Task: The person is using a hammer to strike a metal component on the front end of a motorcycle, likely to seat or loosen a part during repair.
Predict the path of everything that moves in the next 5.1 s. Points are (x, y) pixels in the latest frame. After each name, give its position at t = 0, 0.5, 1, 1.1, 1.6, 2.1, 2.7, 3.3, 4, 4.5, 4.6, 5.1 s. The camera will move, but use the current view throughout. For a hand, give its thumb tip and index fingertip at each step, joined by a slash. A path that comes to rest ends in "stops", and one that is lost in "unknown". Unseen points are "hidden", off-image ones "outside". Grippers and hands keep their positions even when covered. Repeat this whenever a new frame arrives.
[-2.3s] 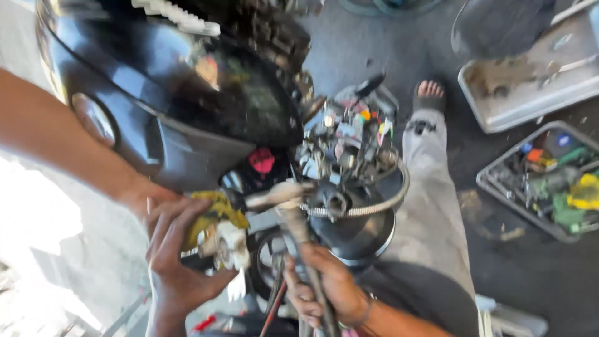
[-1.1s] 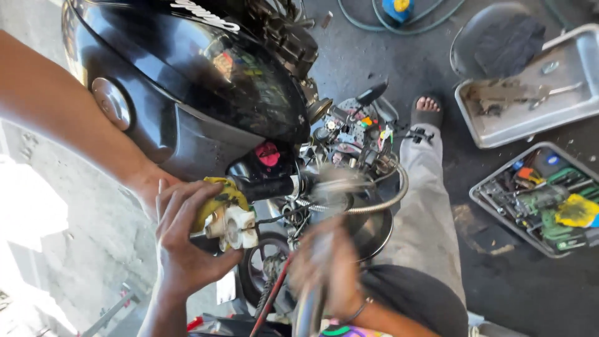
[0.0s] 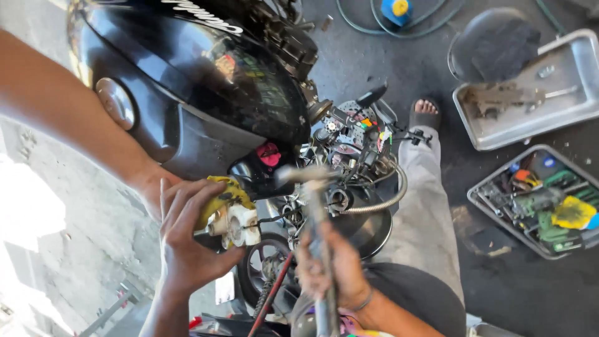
metal ball-peen hammer: (318, 229) (338, 213) (351, 209) (367, 205) (351, 219) (455, 181) (452, 215) (400, 310) (423, 317) (470, 318) (474, 316) outside
yellow and black rag: (225, 197) (224, 190) (225, 194) (225, 194) (229, 190) (216, 191) (170, 230) (223, 215) (218, 237) (254, 229) (260, 230) (255, 203)
silver top triple clamp: (237, 225) (235, 221) (237, 223) (237, 223) (239, 218) (220, 220) (220, 204) (236, 191) (203, 197) (226, 177) (230, 171) (238, 164)
left hand: (248, 235)/(222, 183) (246, 232)/(222, 183) (249, 234)/(223, 185) (249, 235)/(224, 185) (248, 235)/(225, 183) (220, 199)/(228, 172) (161, 239)/(172, 242) (203, 189)/(217, 202) (200, 222)/(219, 245) (223, 223)/(240, 215) (228, 221)/(245, 212) (216, 198)/(237, 186)
right hand: (325, 220)/(307, 236) (345, 212)/(327, 226) (355, 205)/(336, 220) (367, 201)/(350, 212) (347, 217)/(324, 242) (468, 186)/(445, 201) (443, 220)/(437, 229) (394, 306)/(388, 311) (413, 310)/(411, 314) (456, 313)/(454, 317) (461, 315)/(459, 317) outside

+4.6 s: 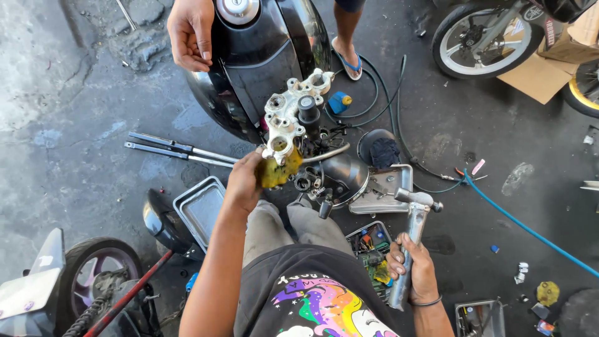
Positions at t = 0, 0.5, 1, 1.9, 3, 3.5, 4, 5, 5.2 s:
metal ball-peen hammer: (411, 238) (354, 243) (325, 248) (313, 179) (308, 190) (231, 178) (233, 140) (237, 149) (236, 171)
yellow and black rag: (280, 167) (279, 149) (273, 143) (269, 145) (270, 142) (283, 123) (278, 127) (267, 135) (268, 135)
silver top triple clamp: (293, 111) (289, 113) (297, 108) (294, 113) (295, 137) (298, 139) (292, 140) (278, 141) (278, 141)
left hand: (260, 148)/(272, 149) (255, 128)/(268, 131) (259, 139)/(259, 128) (269, 159)/(259, 105) (257, 138)/(309, 169) (273, 122)/(305, 136) unknown
right hand: (405, 237)/(400, 244) (346, 242)/(346, 253) (312, 248)/(310, 253) (290, 178)/(294, 185) (302, 181)/(302, 176) (222, 173)/(238, 167) (221, 145)/(237, 128) (221, 151)/(227, 136) (226, 170)/(232, 155)

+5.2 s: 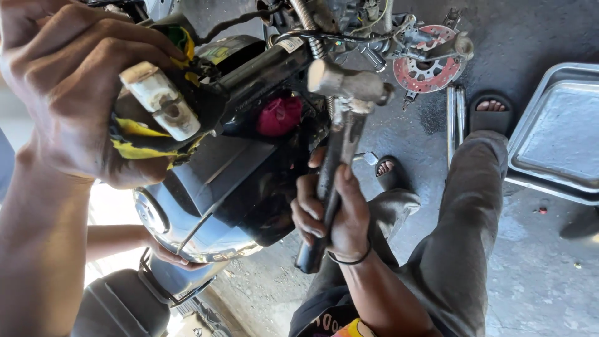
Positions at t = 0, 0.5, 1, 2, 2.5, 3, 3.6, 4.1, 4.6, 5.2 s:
metal ball-peen hammer: (340, 150) (378, 141) (387, 139) (373, 150) (274, 178) (266, 186) (328, 158) (352, 170) (374, 159) (310, 168)
yellow and black rag: (159, 129) (152, 134) (145, 133) (152, 137) (157, 134) (158, 130) (156, 133) (157, 140) (148, 143) (150, 137)
silver top triple clamp: (160, 101) (151, 108) (142, 106) (150, 108) (158, 104) (160, 98) (159, 103) (162, 110) (148, 113) (147, 107)
left hand: (157, 193)/(165, 67) (158, 184)/(155, 75) (155, 182)/(150, 75) (157, 181)/(154, 72) (155, 179)/(158, 69) (159, 176)/(166, 70) (153, 184)/(157, 72) (158, 185)/(163, 77) (149, 192)/(149, 77) (152, 184)/(155, 75)
right hand: (338, 173)/(305, 169) (371, 163)/(342, 155) (375, 165)/(345, 170) (348, 179)/(332, 184) (289, 202)/(266, 210) (271, 216)/(268, 226) (333, 185)/(305, 191) (345, 193)/(317, 203) (373, 180)/(342, 184) (303, 199)/(280, 210)

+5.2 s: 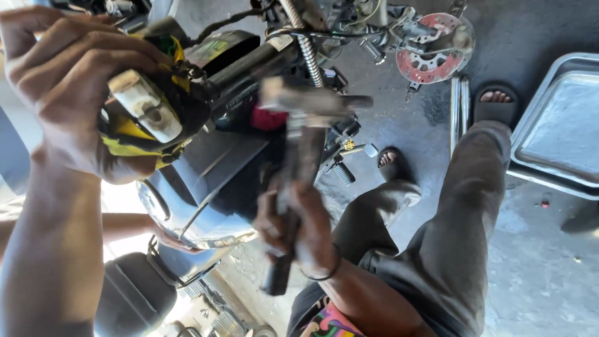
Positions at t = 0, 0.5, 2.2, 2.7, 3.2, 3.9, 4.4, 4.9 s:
metal ball-peen hammer: (300, 164) (295, 168) (342, 164) (265, 177) (275, 172) (325, 169) (261, 183) (258, 183)
yellow and black rag: (148, 134) (152, 130) hidden (205, 103) (165, 118) (160, 128) (167, 130) (163, 133)
silver top triple clamp: (145, 106) (153, 102) hidden (229, 75) (172, 85) (158, 99) (163, 101) (163, 105)
right hand: (293, 193)/(271, 203) (315, 188)/(299, 194) (353, 177)/(324, 187) (268, 193)/(251, 210) (274, 188)/(256, 206) (324, 180)/(300, 181) (254, 206)/(245, 219) (254, 211)/(246, 220)

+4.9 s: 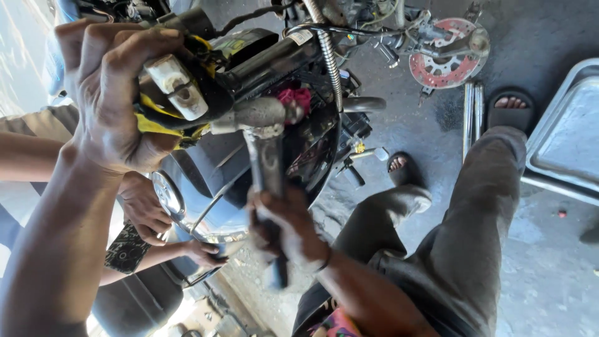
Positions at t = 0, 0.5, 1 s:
metal ball-peen hammer: (267, 173) (285, 163) (292, 153)
right hand: (261, 200)/(253, 210) (282, 189)/(268, 200) (298, 179)/(279, 190)

